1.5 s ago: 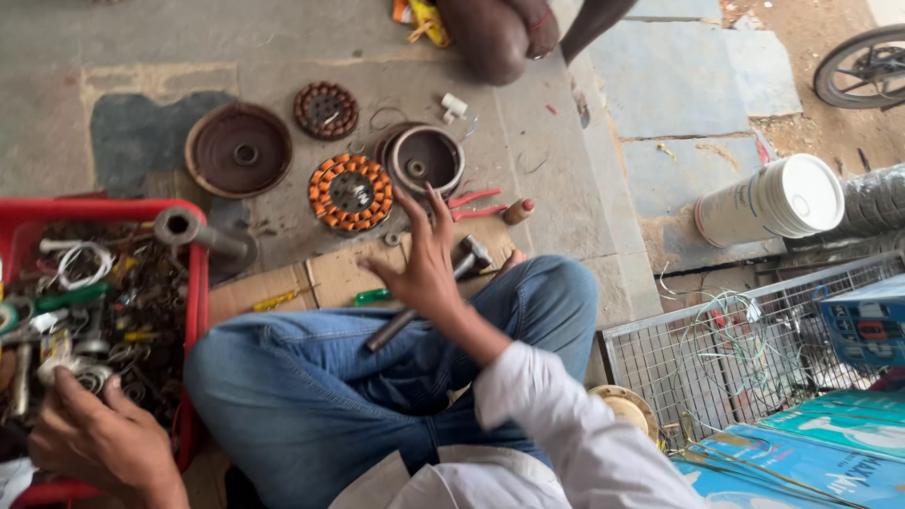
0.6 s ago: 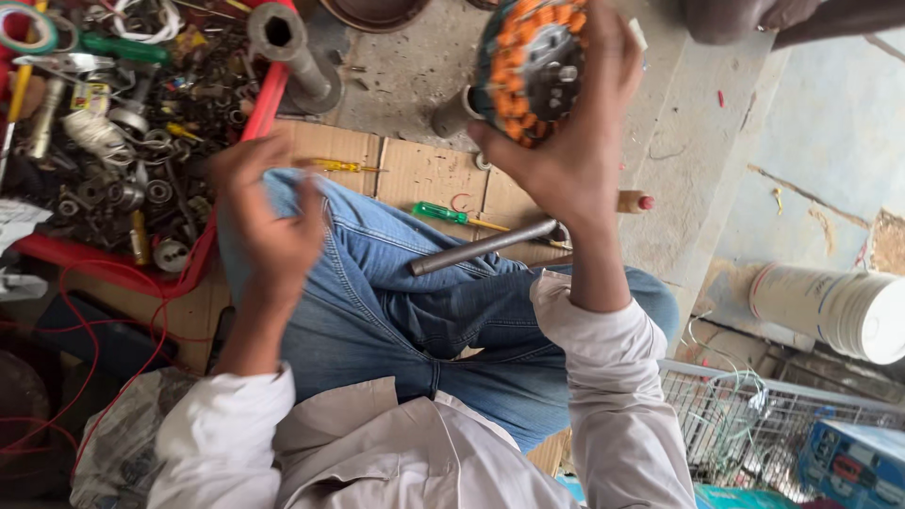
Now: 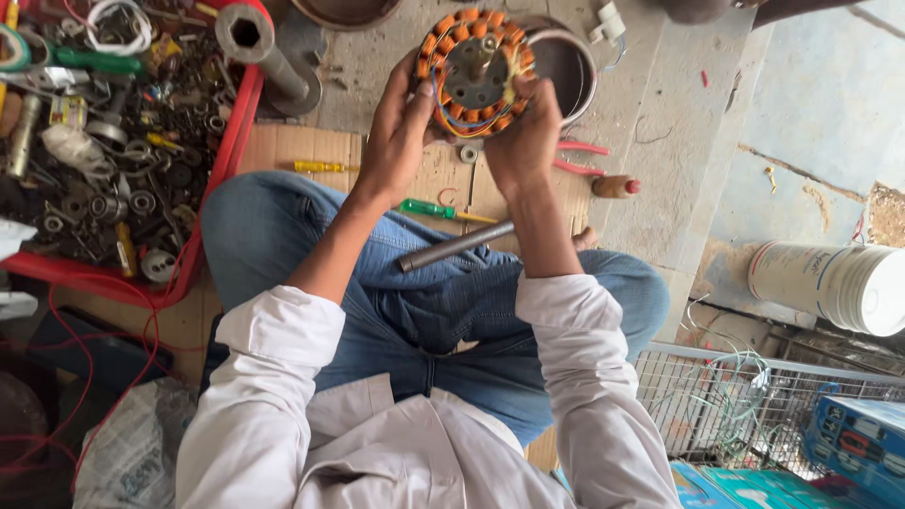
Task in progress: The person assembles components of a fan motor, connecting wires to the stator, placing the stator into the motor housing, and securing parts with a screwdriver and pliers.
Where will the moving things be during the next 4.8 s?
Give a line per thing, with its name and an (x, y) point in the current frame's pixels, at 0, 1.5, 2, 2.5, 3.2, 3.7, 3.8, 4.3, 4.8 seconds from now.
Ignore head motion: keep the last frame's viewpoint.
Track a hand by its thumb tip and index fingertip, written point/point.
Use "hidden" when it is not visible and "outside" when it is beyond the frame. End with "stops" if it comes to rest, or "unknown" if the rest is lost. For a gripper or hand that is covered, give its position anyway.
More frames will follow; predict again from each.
stator with orange windings and shaft: (475, 73) (468, 99) (469, 92) (466, 107) (462, 106) (486, 113) (482, 113) (469, 112) (479, 101)
left hand: (426, 88)/(432, 52) (446, 104)/(436, 61) (431, 97)/(420, 73) (446, 105)/(440, 77) unknown
right hand: (521, 87)/(498, 69) (492, 128)/(471, 125) (480, 129)/(491, 111) (482, 114)/(477, 100) (466, 111)/(455, 98) (486, 137)/(482, 128) (486, 138)/(487, 120) (510, 130)/(505, 111) (484, 147)/(507, 116)

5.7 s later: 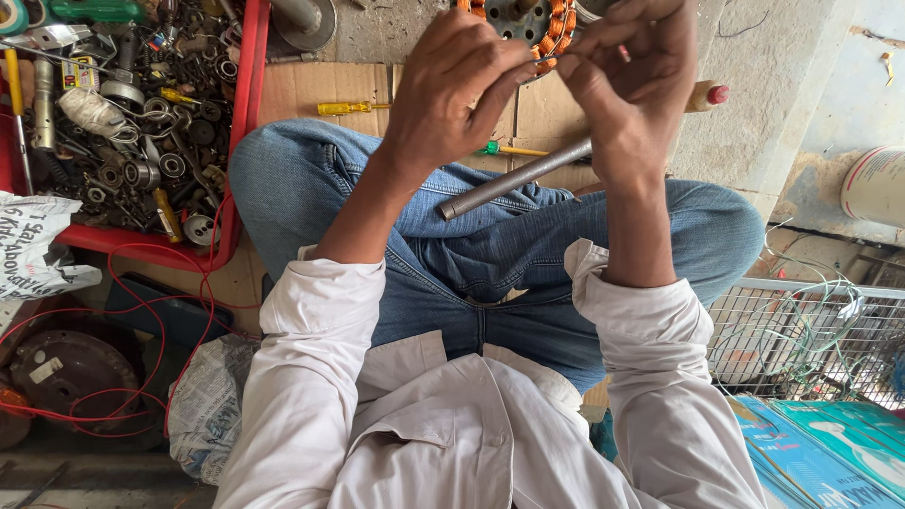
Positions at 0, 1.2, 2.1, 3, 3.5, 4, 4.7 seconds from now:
stator with orange windings and shaft: (518, 25) (537, 44) (542, 42) (547, 39) (536, 29) stops
left hand: (529, 70)/(520, 57) (519, 60)/(526, 48) (530, 72)/(539, 46) (515, 60)/(539, 35) (519, 66)/(545, 49) (534, 82)/(551, 66) (520, 59)/(535, 41)
right hand: (568, 65)/(618, 22) (556, 63)/(600, 43) (551, 67)/(604, 35) (533, 72)/(563, 67) (558, 82)/(562, 84) (571, 101)/(577, 103) (537, 75)/(561, 70)

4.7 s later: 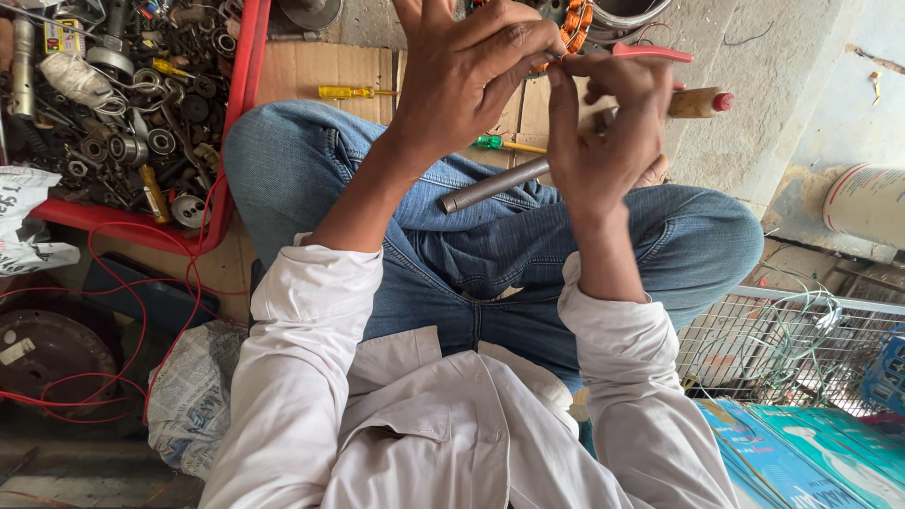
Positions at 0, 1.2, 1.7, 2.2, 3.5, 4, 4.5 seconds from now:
stator with orange windings and shaft: (544, 17) (551, 18) outside stops
red wire with orange plug: (141, 304) (141, 304) (141, 304) (141, 304) (482, 306) (417, 306) (392, 457)
left hand: (538, 53)/(555, 35) (534, 52)/(557, 30) (497, 99)/(484, 48) (174, 278)/(134, 275) (437, 397)/(480, 370) (105, 300)/(99, 287) (208, 362)/(212, 361)
right hand: (554, 70)/(582, 66) (556, 71)/(582, 65) (552, 72)/(565, 55) (477, 187)/(487, 169) outside unknown

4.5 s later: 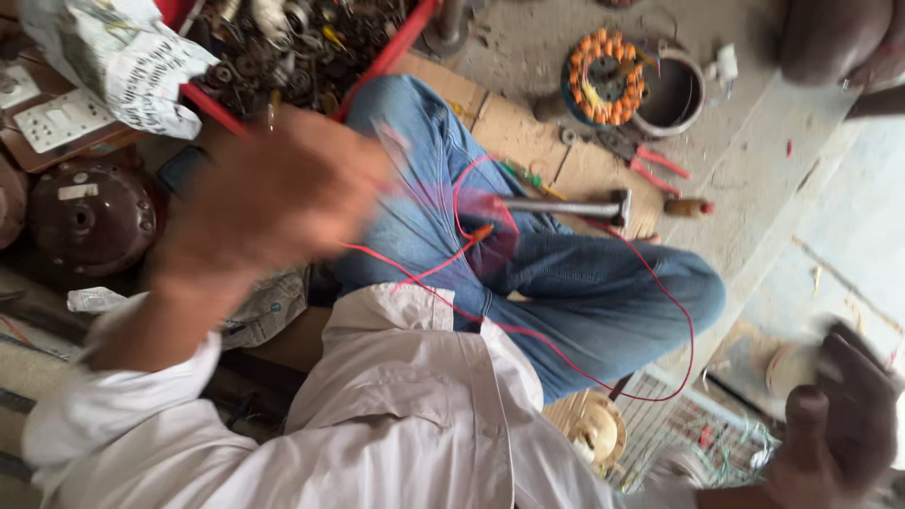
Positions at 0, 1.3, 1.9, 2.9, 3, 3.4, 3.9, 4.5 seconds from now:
stator with orange windings and shaft: (605, 78) (605, 78) (605, 78) (605, 78) (605, 78) (605, 78) (605, 78) (599, 107)
red wire with orange plug: (460, 254) (526, 250) (547, 282) (600, 242) (603, 230) (608, 203) (609, 155) (585, 136)
left hand: (352, 160)/(366, 151) (547, 251)/(565, 268) (549, 226)/(579, 186) (602, 164)/(594, 158) (604, 146)/(596, 134) (589, 158)/(608, 115) (604, 99)/(599, 81) (587, 87)/(572, 86)
right hand: (830, 400)/(831, 331) (507, 283)/(531, 250) (613, 216)/(621, 218) (685, 213)/(692, 193) (720, 211)/(726, 190) (704, 180)/(710, 163) (805, 122)/(795, 118) (760, 78)/(764, 72)

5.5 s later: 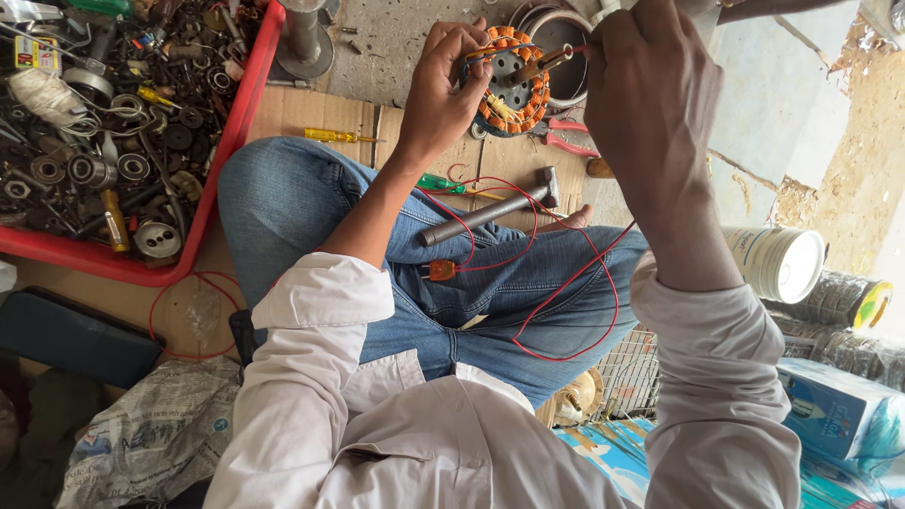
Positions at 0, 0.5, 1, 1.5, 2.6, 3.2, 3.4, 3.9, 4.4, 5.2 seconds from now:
stator with orange windings and shaft: (508, 81) (501, 83) (495, 82) (495, 83) (485, 86) (460, 83) (463, 89) (463, 89) (463, 89) (447, 97)
red wire with orange plug: (552, 240) (550, 235) (547, 234) (548, 233) (554, 239) (553, 258) (560, 260) (557, 282) (546, 237) (533, 256)
left hand: (488, 64)/(480, 69) (490, 60)/(485, 60) (487, 59)/(482, 56) (487, 68)/(484, 65) (479, 69)/(478, 65) (525, 95)/(475, 12) (539, 108)/(527, 51) (525, 89)/(517, 95) (441, 40)/(435, 53) (473, 64)/(460, 63)
right hand: (597, 46)/(607, 53) (591, 37)/(599, 43) (597, 38)/(600, 41) (592, 43)/(599, 46) (589, 42)/(591, 45) (746, 44)/(740, 36) (701, 84)/(702, 85) (665, 82)/(664, 82) (722, 61)/(714, 51) (637, 70)/(635, 67)

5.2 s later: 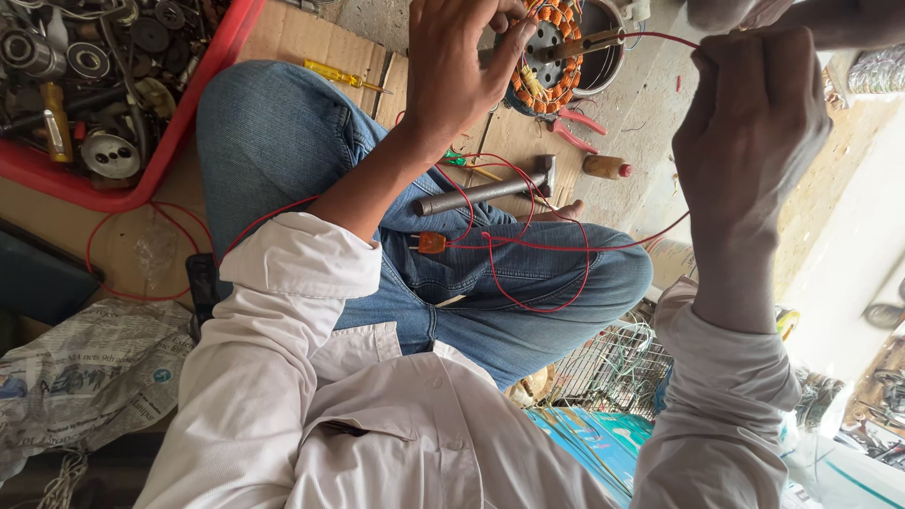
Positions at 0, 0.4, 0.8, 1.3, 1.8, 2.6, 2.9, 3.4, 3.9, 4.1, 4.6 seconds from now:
stator with orange windings and shaft: (543, 57) (534, 55) (532, 57) (534, 53) (534, 56) (544, 52) (563, 54) (560, 49) (545, 40) (564, 37) (574, 46)
red wire with orange plug: (544, 246) (538, 234) (536, 221) (534, 209) (530, 209) (492, 236) (485, 201) (494, 181) (520, 235) (518, 204) (517, 196)
left hand: (535, 26)/(522, 22) (533, 33)/(520, 28) (532, 42)/(523, 30) (544, 63)/(533, 40) (535, 60)/(525, 46) (534, 63)/(525, 41) (540, 68)/(528, 42) (540, 16)/(517, 7) (510, 83)/(485, 39) (521, 64)/(500, 19) (546, 59)/(544, 48)
right hand: (712, 77)/(713, 74) (649, 52)/(653, 50) (654, 39)/(656, 43) (639, 31)/(641, 39) (658, 47)/(642, 27) (696, 63)/(689, 44) (534, 105)/(557, 66) (537, 73)/(541, 71) (552, 68)/(559, 62) (554, 64)/(561, 58) (549, 82)/(560, 74)

